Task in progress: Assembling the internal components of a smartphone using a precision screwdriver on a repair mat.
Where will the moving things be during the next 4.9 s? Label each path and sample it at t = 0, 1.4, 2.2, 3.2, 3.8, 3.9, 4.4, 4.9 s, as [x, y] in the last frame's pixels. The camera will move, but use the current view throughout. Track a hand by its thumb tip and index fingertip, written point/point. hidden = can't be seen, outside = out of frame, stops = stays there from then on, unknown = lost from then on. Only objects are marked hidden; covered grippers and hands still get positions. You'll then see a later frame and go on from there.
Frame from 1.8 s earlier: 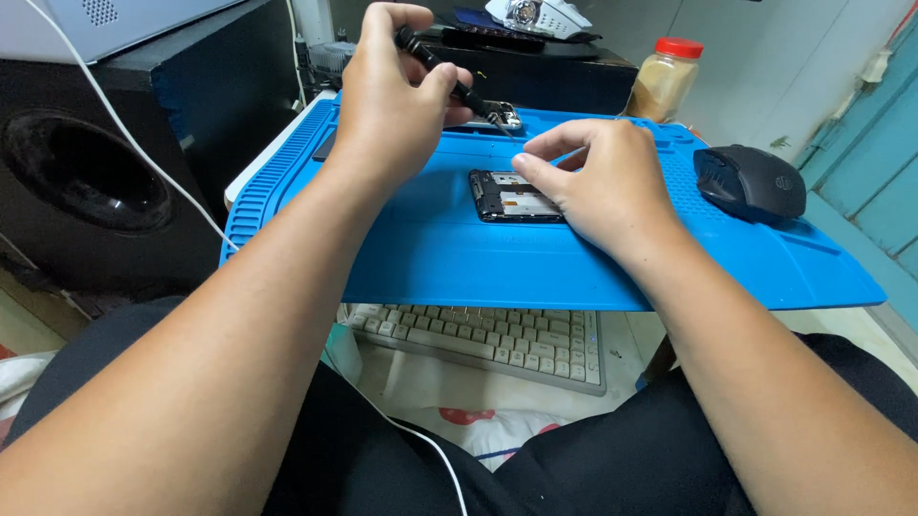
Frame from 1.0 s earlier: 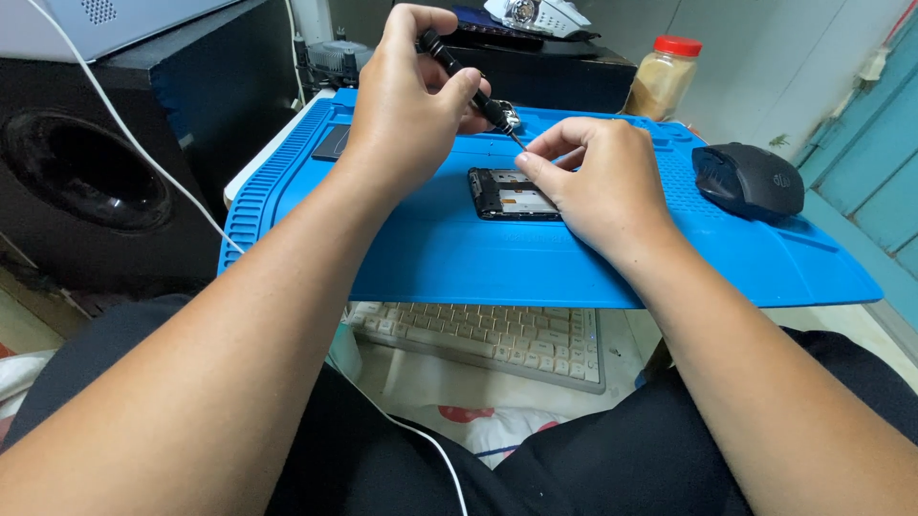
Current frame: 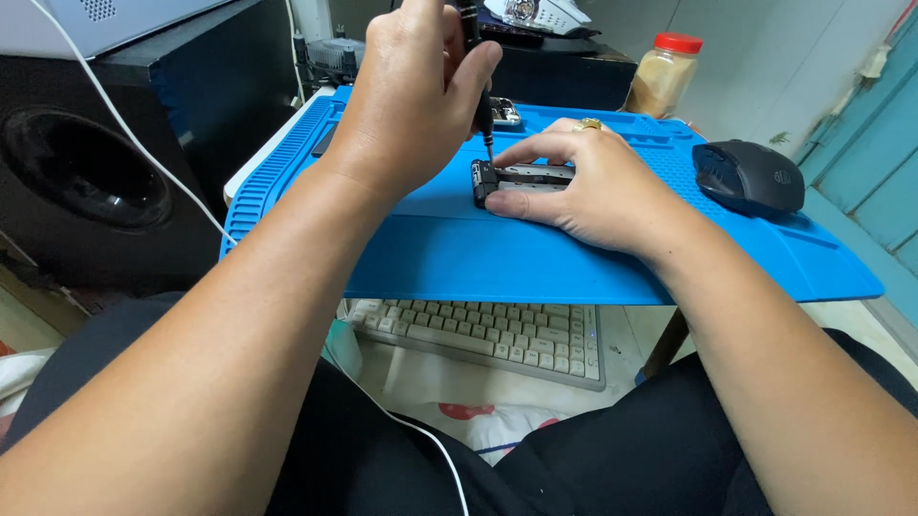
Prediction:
black precision screwdriver: [478, 77] [482, 80] [487, 80] [489, 84] [490, 83] [486, 82] [491, 83] [458, 90]
left hand: [493, 44]/[478, 34] [503, 40]/outside [501, 42]/outside [500, 49]/outside [490, 51]/outside [508, 63]/outside [502, 58]/outside [454, 65]/[451, 52]

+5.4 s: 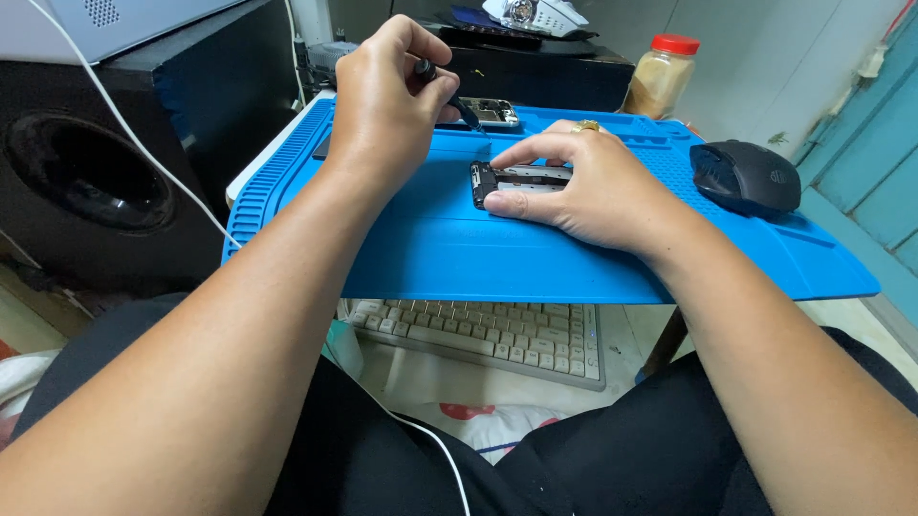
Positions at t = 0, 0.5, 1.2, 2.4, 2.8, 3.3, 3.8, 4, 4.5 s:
black precision screwdriver: [455, 100] [474, 81] [482, 85] [485, 89] [459, 80] [470, 84] [487, 89] stops
left hand: [453, 77]/[447, 60] [459, 53]/[449, 37] [461, 61]/[467, 30] [471, 60]/[466, 33] [456, 5]/[463, 34] [481, 23]/[480, 36] [510, 43]/[486, 29] [489, 44]/outside [489, 43]/outside
right hand: [488, 203]/[490, 167] [537, 149]/[544, 130] [540, 145]/[544, 151] [537, 154]/[542, 153] [504, 182]/[507, 154] [496, 196]/[498, 174] [498, 198]/[491, 171] stops

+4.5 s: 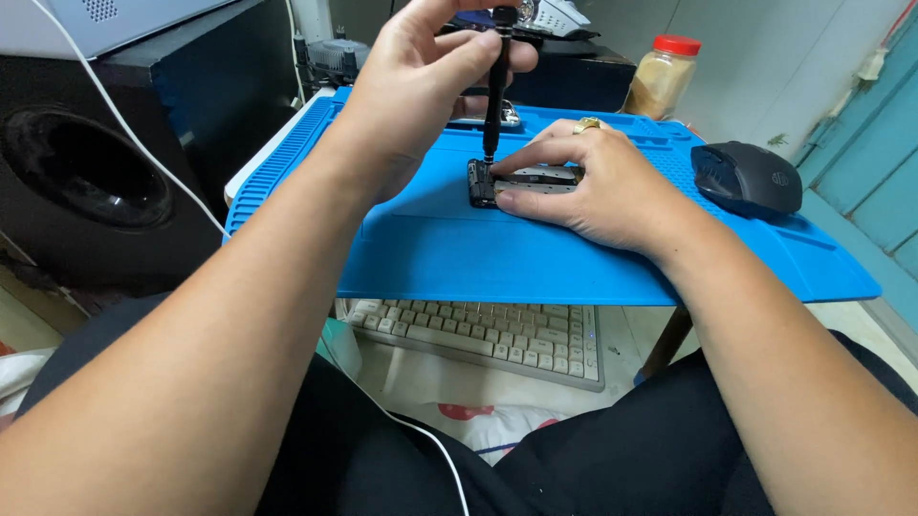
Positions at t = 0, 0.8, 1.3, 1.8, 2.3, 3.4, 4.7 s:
black precision screwdriver: [496, 89] [503, 87] [501, 91] [520, 101] [583, 417] hidden [433, 100]
left hand: [492, 43]/outside [508, 41]/outside [501, 47]/[527, 0] [502, 44]/[551, 19] [587, 156]/[603, 136] [423, 11]/[443, 43] [443, 82]/[446, 105]
right hand: [500, 199]/[491, 172] [503, 196]/[493, 171] [500, 199]/[493, 174] [501, 200]/[495, 176] [521, 181]/[517, 138] [525, 405]/[517, 395] [525, 162]/[513, 163]

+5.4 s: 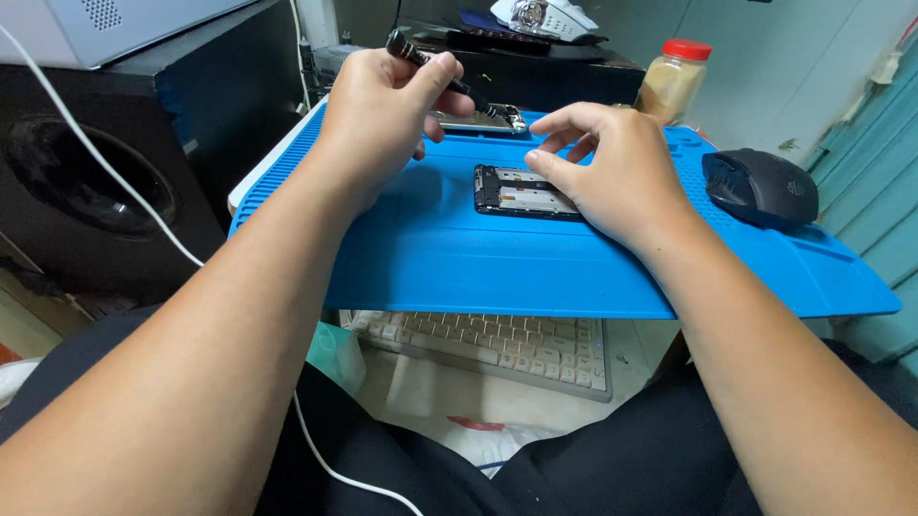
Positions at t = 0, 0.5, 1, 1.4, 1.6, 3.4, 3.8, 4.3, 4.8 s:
black precision screwdriver: [450, 83] [417, 39] [472, 25] [490, 44] [489, 41] [408, 43] [412, 45] [424, 52] [397, 45]
left hand: [451, 60]/[464, 81] [396, 14]/[420, 29] [438, 2]/[461, 22] [466, 15]/[494, 34] [470, 13]/[492, 37] [428, 46]/[437, 38] [433, 49]/[442, 41] [454, 60]/[459, 66] [434, 40]/[436, 50]
right hand: [528, 156]/[531, 132] [424, 197]/[445, 179] [444, 105]/[441, 151] [449, 98]/[442, 145] [495, 65]/[474, 130] unknown

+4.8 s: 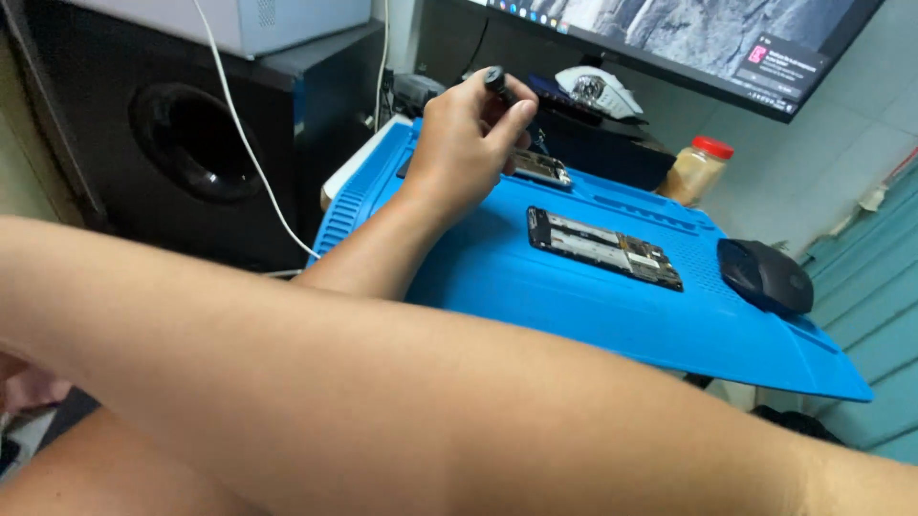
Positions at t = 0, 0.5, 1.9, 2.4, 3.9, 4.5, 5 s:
black precision screwdriver: [512, 103] [488, 68] [559, 144] [534, 131] [556, 150] [553, 147] [566, 146]
left hand: [530, 102]/[529, 110] [528, 83]/[529, 88] [567, 128]/[571, 139] [555, 119]/[548, 125] [565, 129]/[578, 75] [558, 124]/[569, 81] [586, 121]/[598, 79]
right hand: [224, 365]/[207, 363] [550, 160]/[486, 144] [590, 207]/[589, 210] [573, 219]/[568, 216] [582, 223]/[572, 227] [522, 265]/[528, 269] [473, 470]/[481, 471]

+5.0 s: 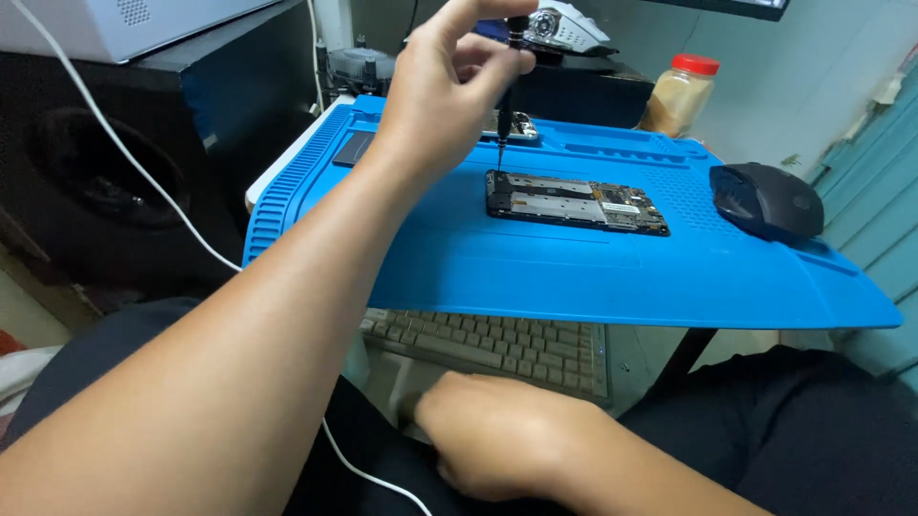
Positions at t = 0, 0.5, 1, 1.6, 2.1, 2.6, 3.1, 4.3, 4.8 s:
left hand: [525, 56]/[528, 0] [504, 51]/[523, 6] [504, 66]/[522, 9] [517, 79]/[525, 6] [511, 75]/[543, 5] [518, 81]/[535, 8] [443, 21]/[414, 50] [435, 69]/[484, 58] [557, 234]/[555, 142]
right hand: [458, 458]/[469, 456] [558, 168]/[556, 149] [541, 209]/[543, 178] [543, 207]/[550, 198] [542, 206]/[551, 199] [540, 208]/[548, 196] [543, 207]/[550, 198] [559, 185]/[564, 156] [659, 152]/[626, 127]

